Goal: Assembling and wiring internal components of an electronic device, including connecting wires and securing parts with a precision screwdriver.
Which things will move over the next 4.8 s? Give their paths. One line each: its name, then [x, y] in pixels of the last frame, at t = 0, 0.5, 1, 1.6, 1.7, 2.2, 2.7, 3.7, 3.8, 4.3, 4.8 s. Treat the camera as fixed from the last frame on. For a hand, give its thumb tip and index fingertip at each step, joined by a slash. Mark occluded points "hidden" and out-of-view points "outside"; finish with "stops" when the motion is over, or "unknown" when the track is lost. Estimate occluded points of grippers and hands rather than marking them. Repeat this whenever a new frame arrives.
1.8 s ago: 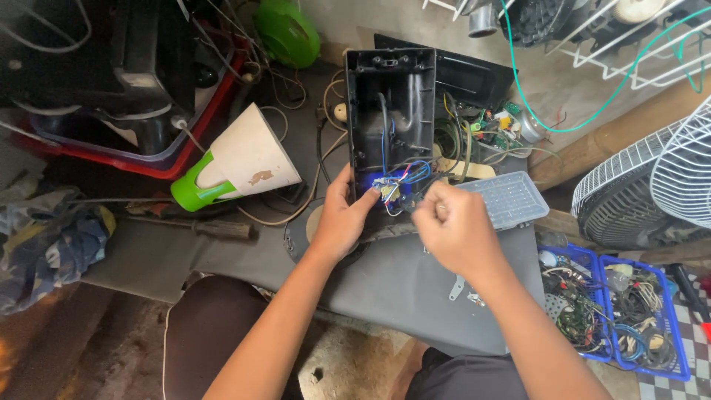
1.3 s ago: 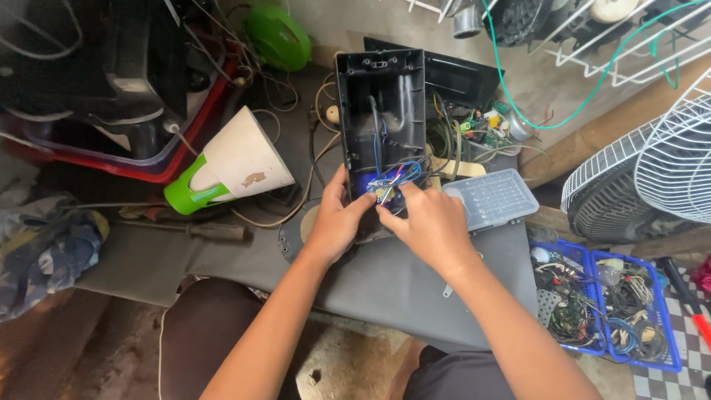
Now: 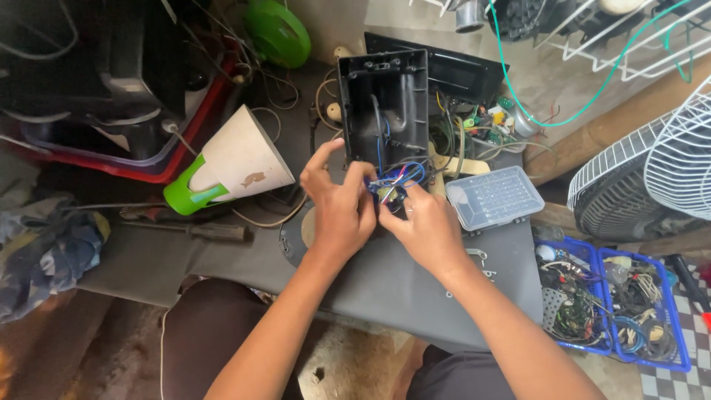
black plastic device housing: [384, 126] [387, 127] [381, 124] [373, 117] [370, 116] [367, 114] [379, 119] [386, 125] [384, 124] [376, 121] [372, 119]
left hand: [364, 187]/[370, 180] [371, 189]/[367, 190] [366, 178]/[362, 181] [367, 175]/[359, 178] [366, 175]/[361, 177] [365, 169]/[361, 174] [371, 177]/[371, 175] [352, 190]/[384, 157] [353, 187]/[383, 157] [367, 178]/[375, 157] [380, 192]/[377, 158]
right hand: [379, 205]/[401, 194] [376, 207]/[397, 206] [393, 205]/[402, 201] [400, 201]/[405, 201] [401, 200]/[407, 199] [401, 201]/[404, 195] [404, 204]/[400, 196] [392, 205]/[392, 204] [393, 203]/[393, 202] [378, 208]/[391, 198] [391, 206]/[389, 198]

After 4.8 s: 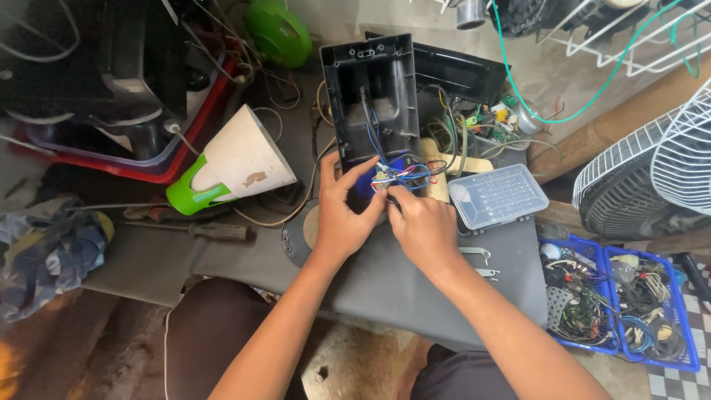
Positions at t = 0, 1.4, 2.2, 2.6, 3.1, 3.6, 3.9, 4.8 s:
right hand: [392, 205]/[390, 197] [404, 191]/[397, 188] [403, 192]/[399, 189] [414, 211]/[396, 213] [387, 205]/[392, 196] [388, 210]/[382, 209] [391, 201]/[383, 201] [382, 193]/[379, 196]

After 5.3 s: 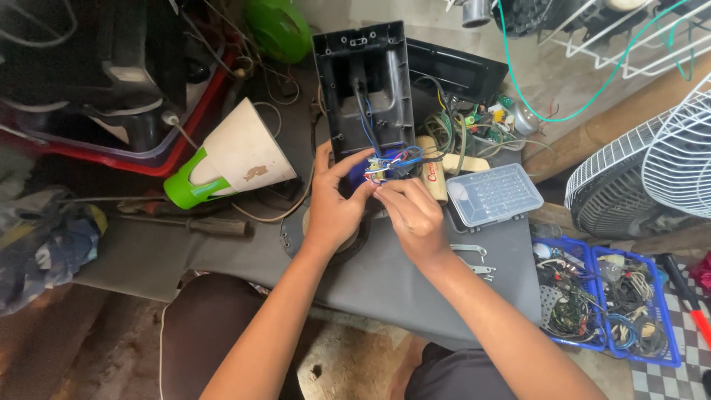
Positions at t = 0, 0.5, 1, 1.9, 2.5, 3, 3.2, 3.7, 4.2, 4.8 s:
black plastic device housing: [366, 108] [370, 109] [377, 113] stops
silver and black precision screwdriver: hidden hidden hidden hidden hidden hidden hidden [434, 222] [425, 219] [466, 191]
right hand: [378, 186]/[378, 190] [384, 189]/[381, 191] [385, 192]/[383, 191] [388, 194]/[388, 194] [387, 194]/[387, 194] [385, 196]/[388, 194] [385, 195]/[386, 194] [454, 199]/[452, 199] [419, 224]/[430, 223] [506, 184]/[503, 183]

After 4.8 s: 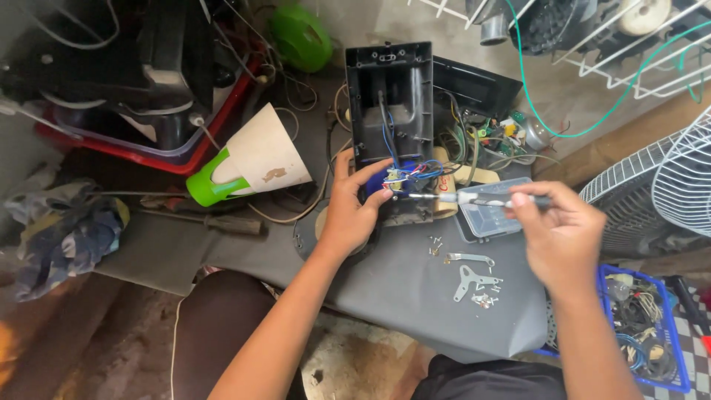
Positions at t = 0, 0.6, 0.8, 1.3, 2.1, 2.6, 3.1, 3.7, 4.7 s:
black plastic device housing: [391, 126] [390, 125] [390, 124] [391, 124] [417, 135] stops
small circuit board with coloured wires: [396, 179] [395, 177] [395, 177] [395, 177] [406, 187] [411, 182] stops
silver and black precision screwdriver: [478, 199] [455, 202] [455, 202] [468, 195] [461, 185] [458, 186] [480, 183] [476, 186] [472, 195]
left hand: [387, 192]/[392, 161] [389, 191]/[392, 160] [388, 190]/[392, 159] [388, 190]/[392, 160] [395, 200]/[403, 169] [414, 207]/[420, 188] [407, 196]/[417, 193] [408, 198]/[412, 187] [383, 204]/[387, 188]
right hand: [517, 194]/[514, 192] [473, 199]/[477, 197] [474, 200]/[477, 197] [509, 175]/[493, 178] [509, 168]/[488, 174] [500, 169]/[479, 176] [476, 181]/[463, 179] [463, 189]/[456, 183] [466, 196]/[480, 189]

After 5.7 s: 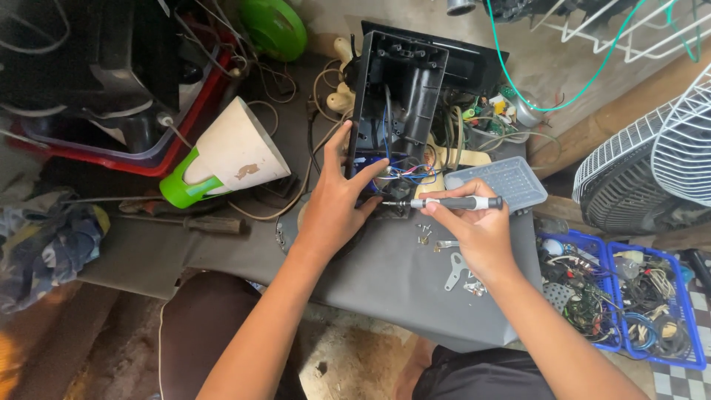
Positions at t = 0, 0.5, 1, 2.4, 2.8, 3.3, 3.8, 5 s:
silver and black precision screwdriver: [447, 203] [439, 204] [436, 206] [421, 221] [418, 223] [424, 211] [408, 214] [410, 216]
right hand: [427, 204]/[443, 198] [421, 204]/[440, 202] [415, 206]/[435, 205] [404, 216]/[419, 220] [402, 214]/[400, 218] [430, 212]/[428, 199] [413, 230]/[406, 210] [404, 221]/[407, 208]

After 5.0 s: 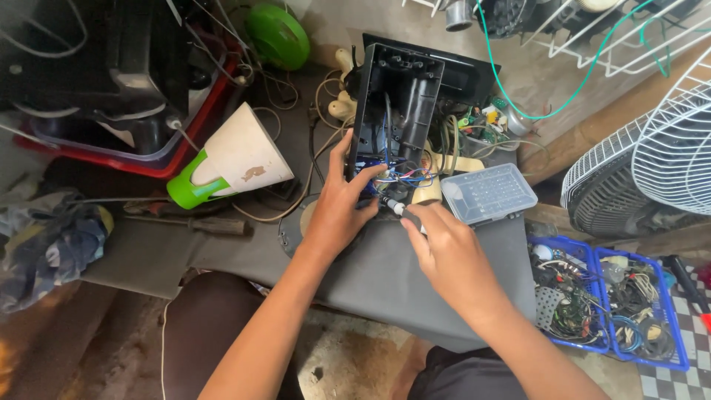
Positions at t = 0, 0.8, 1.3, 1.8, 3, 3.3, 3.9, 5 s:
silver and black precision screwdriver: [411, 217] [412, 217] [413, 215] [409, 217] [396, 211] [399, 211] [391, 207] [391, 207]
right hand: [406, 222]/[409, 210] [408, 214]/[421, 237] [406, 215]/[411, 209] [406, 217]/[414, 221] [412, 229]/[415, 235] [405, 219]/[414, 217] [409, 221]/[402, 217] [400, 221]/[400, 217]

